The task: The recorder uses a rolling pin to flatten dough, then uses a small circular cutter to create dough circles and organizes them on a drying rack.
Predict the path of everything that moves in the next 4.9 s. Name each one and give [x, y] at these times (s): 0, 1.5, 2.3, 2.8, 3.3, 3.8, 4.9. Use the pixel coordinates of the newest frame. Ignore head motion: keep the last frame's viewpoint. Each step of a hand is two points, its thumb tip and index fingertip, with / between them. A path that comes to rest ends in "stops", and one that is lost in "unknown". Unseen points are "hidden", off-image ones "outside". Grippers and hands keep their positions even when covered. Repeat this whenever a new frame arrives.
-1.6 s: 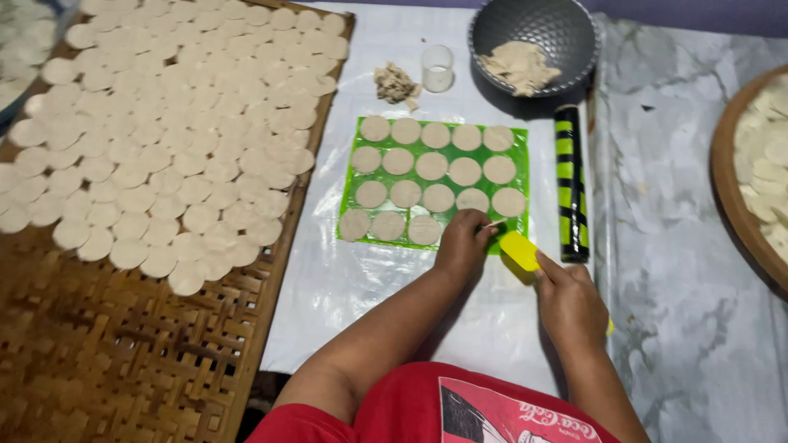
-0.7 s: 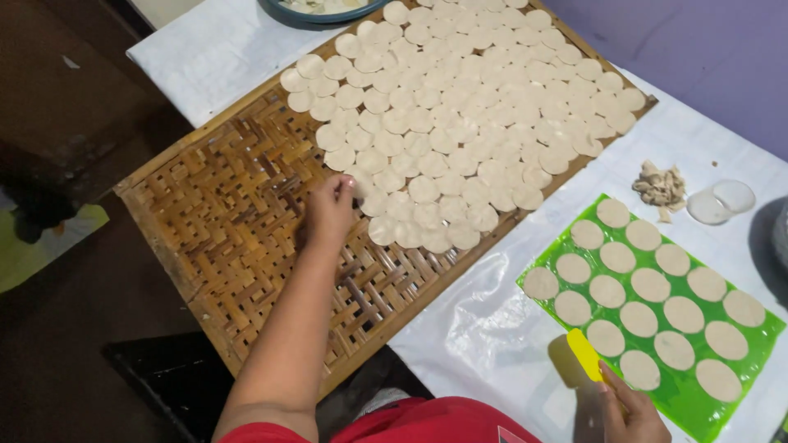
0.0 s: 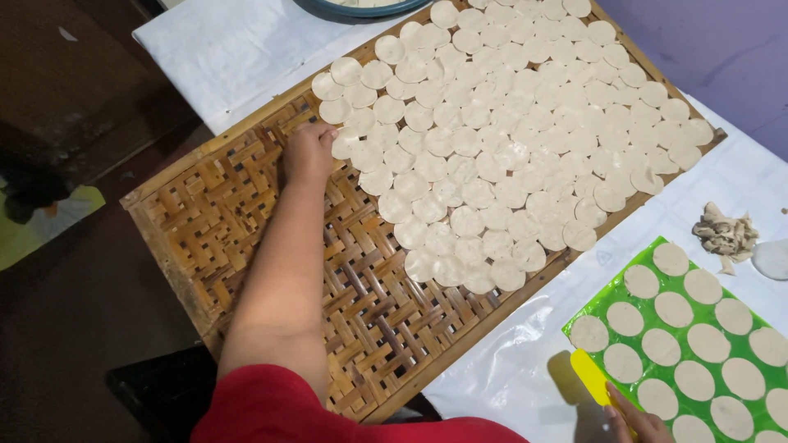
yellow spatula: [591, 377] outside [720, 440] [576, 388] [587, 393] [608, 402] [766, 419]
dough circle: [345, 143] [328, 137] stops
dough circle: outside outside [692, 395] [534, 345] [452, 302] [446, 297] [439, 293]
dough circle: [781, 409] [781, 409] [781, 409] [781, 409] [781, 409] [781, 409] [762, 393]
left hand: [334, 132]/[336, 131] [562, 360]/[574, 350] [587, 356]/[604, 382] [548, 352]/[545, 349] [452, 305]/[453, 298] [439, 289]/[434, 266] [544, 378]/[553, 357]
right hand: [609, 408]/[613, 387] outside outside [596, 429]/[595, 403] [609, 433]/[609, 408] [627, 442]/[627, 417] outside/[774, 440]

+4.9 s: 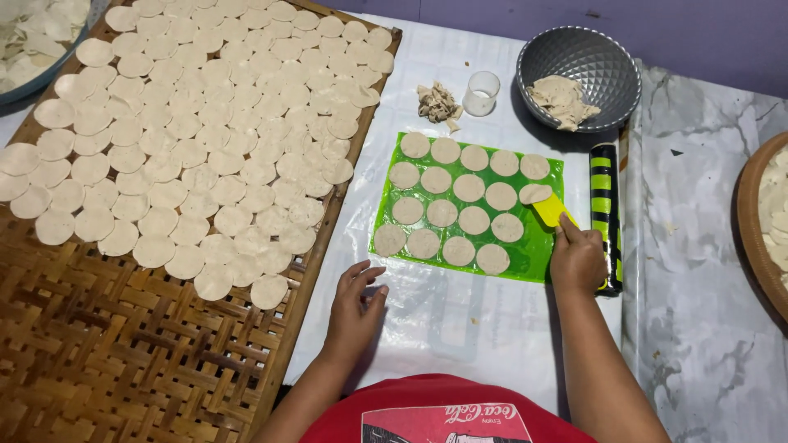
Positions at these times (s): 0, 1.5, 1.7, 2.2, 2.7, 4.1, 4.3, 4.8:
yellow spatula: [550, 208] [390, 284] [395, 282] [515, 215] [544, 183] [385, 279] [358, 290] [349, 282]
dough circle: [534, 193] [236, 295] [237, 293] [227, 295] stops
dough circle: [534, 166] [534, 166] [534, 166] [534, 166] [534, 166] [361, 280] [333, 296] [241, 313]
left hand: [385, 291]/[384, 271] [243, 292]/[241, 284] [241, 289]/[231, 281] [290, 280]/[266, 263] [387, 300]/[380, 281] [350, 263]/[363, 263] [333, 283]/[338, 279] [251, 307]/[253, 297]
right hand: [557, 229]/[562, 219] [418, 299]/[408, 282] [421, 298]/[412, 280] [531, 236]/[534, 223] [556, 195]/[560, 193] [415, 290]/[396, 275] [387, 300]/[368, 288] [380, 293]/[365, 279]

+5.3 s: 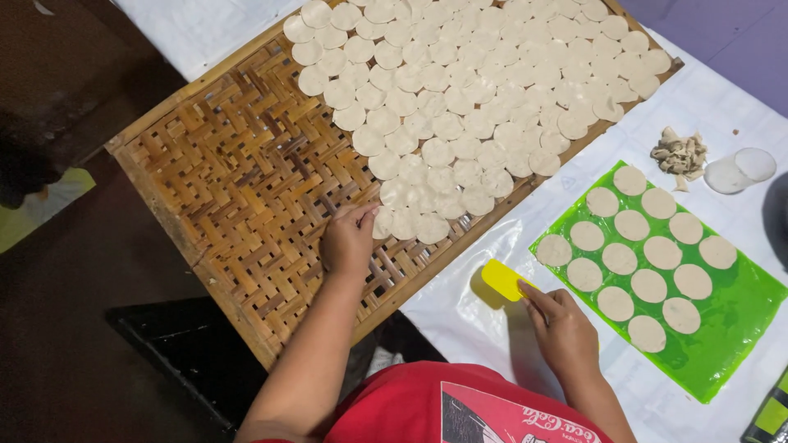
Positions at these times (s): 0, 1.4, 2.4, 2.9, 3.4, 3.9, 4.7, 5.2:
yellow spatula: [504, 279] [696, 315] [592, 278] [503, 276] [514, 278] [521, 279] [711, 284] [719, 271]
dough circle: [693, 282] [693, 282] [564, 254] [465, 250] [385, 200] [373, 189] stops
left hand: [373, 209]/[376, 206] [487, 292]/[492, 280] [495, 239]/[521, 263] [467, 248]/[466, 230] [372, 192]/[373, 172] [359, 176]/[358, 162] [476, 295]/[498, 283] [477, 287]/[493, 277]
right hand: [527, 306]/[521, 287] [709, 340]/[713, 332] [610, 305]/[615, 285] [525, 303]/[518, 284] [536, 304]/[533, 286] [542, 305]/[539, 288] [725, 304]/[725, 303] [723, 296]/[732, 287]

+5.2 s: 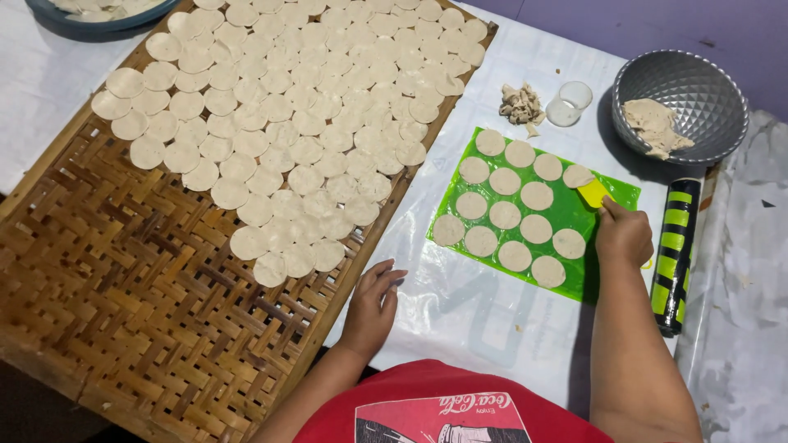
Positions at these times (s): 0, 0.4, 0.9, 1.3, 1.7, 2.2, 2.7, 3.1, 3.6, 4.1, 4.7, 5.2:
yellow spatula: [593, 192] [597, 191] [582, 183] [481, 221] [430, 248] [418, 255] [428, 256] [430, 256] [435, 257] [551, 224] [562, 221] [560, 210]
dough circle: [576, 176] [576, 176] [573, 169] [462, 210] [409, 241] [395, 249] [279, 232] [239, 221] [231, 220] stops
left hand: [393, 289]/[405, 274] [405, 272]/[412, 258] [408, 278]/[414, 265] [404, 245]/[412, 236] [402, 241]/[403, 236] [386, 244]/[385, 236] [289, 224]/[290, 224] [225, 215]/[227, 214] [216, 219]/[223, 220] [235, 224]/[221, 213] [362, 257]/[363, 238] [383, 259]/[386, 246]
right hand: [604, 211]/[608, 202] [604, 216]/[610, 203] [590, 201]/[594, 191] [503, 240]/[500, 221] [456, 267]/[445, 249] [447, 275]/[436, 257] [453, 275]/[443, 258] [456, 276]/[445, 258] [460, 277]/[452, 259] [562, 245]/[566, 233] [581, 239]/[579, 229] [570, 234]/[574, 221]

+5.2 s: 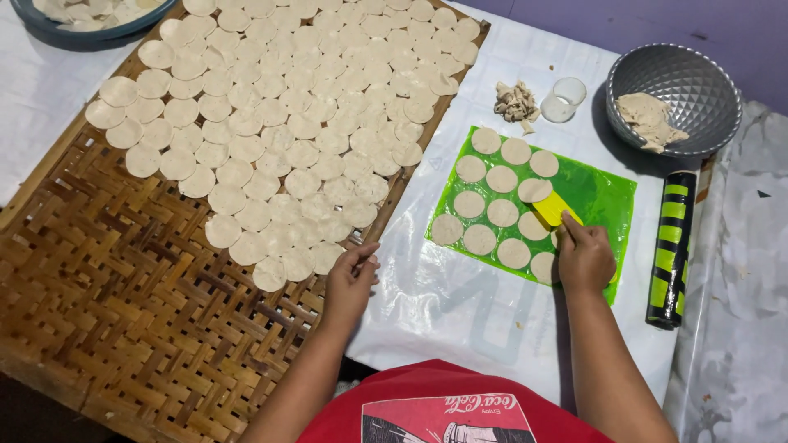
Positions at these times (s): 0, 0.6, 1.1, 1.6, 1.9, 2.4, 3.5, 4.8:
yellow spatula: [550, 207] [423, 267] [421, 267] [431, 262] [434, 261] [545, 201] [552, 163] [420, 253]
dough circle: [534, 190] [392, 262] [271, 239] [200, 208] [202, 205] [187, 214] stops
dough circle: [544, 164] [544, 164] [544, 164] [544, 164] [544, 164] [544, 164] [539, 147] [204, 242]
left hand: [375, 261]/[378, 248] [375, 244]/[392, 241] [281, 236]/[280, 231] [202, 210]/[201, 208] [196, 209]/[193, 203] [284, 230]/[258, 210] [387, 262]/[387, 245] [211, 236]/[206, 227]
right hand: [560, 231]/[564, 218] [452, 283]/[438, 265] [449, 285]/[438, 268] [458, 282]/[448, 264] [458, 280]/[449, 263] [555, 221]/[558, 209] [562, 188]/[568, 171] [449, 270]/[438, 254]

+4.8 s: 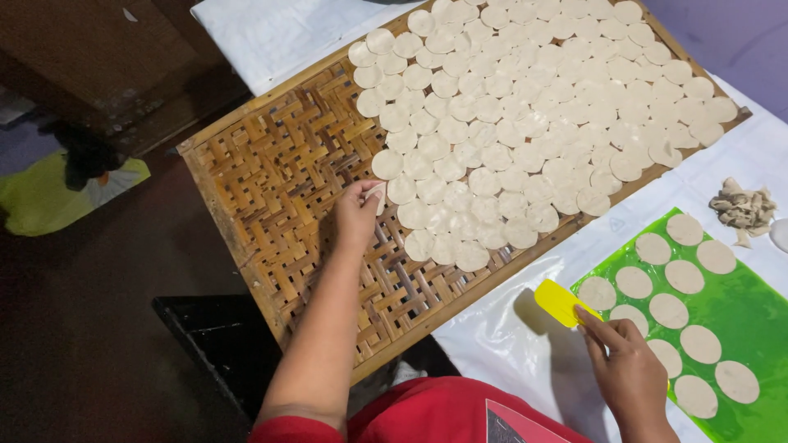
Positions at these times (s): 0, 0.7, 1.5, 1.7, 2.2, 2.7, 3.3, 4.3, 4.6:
yellow spatula: [558, 303] [562, 307] [699, 316] [687, 309] [682, 304] [640, 279] [519, 288] [554, 301] [580, 299]
dough circle: [683, 276] [683, 276] [683, 276] [683, 276] [683, 276] [627, 254] [470, 252] [355, 168] [348, 171]
left hand: [380, 192]/[380, 184] [360, 189]/[357, 162] [473, 263]/[477, 230] [490, 278]/[499, 248] [507, 289]/[510, 260] [507, 257]/[526, 267] [478, 249]/[476, 244] [353, 172]/[349, 165] [351, 172]/[325, 151]
right hand: [583, 336]/[577, 314] [586, 340]/[582, 317] [709, 339]/[715, 329] [704, 335]/[702, 324] [695, 329]/[695, 318] [653, 309]/[662, 291] [544, 319]/[538, 299] [574, 329]/[575, 310] [600, 329]/[602, 310]

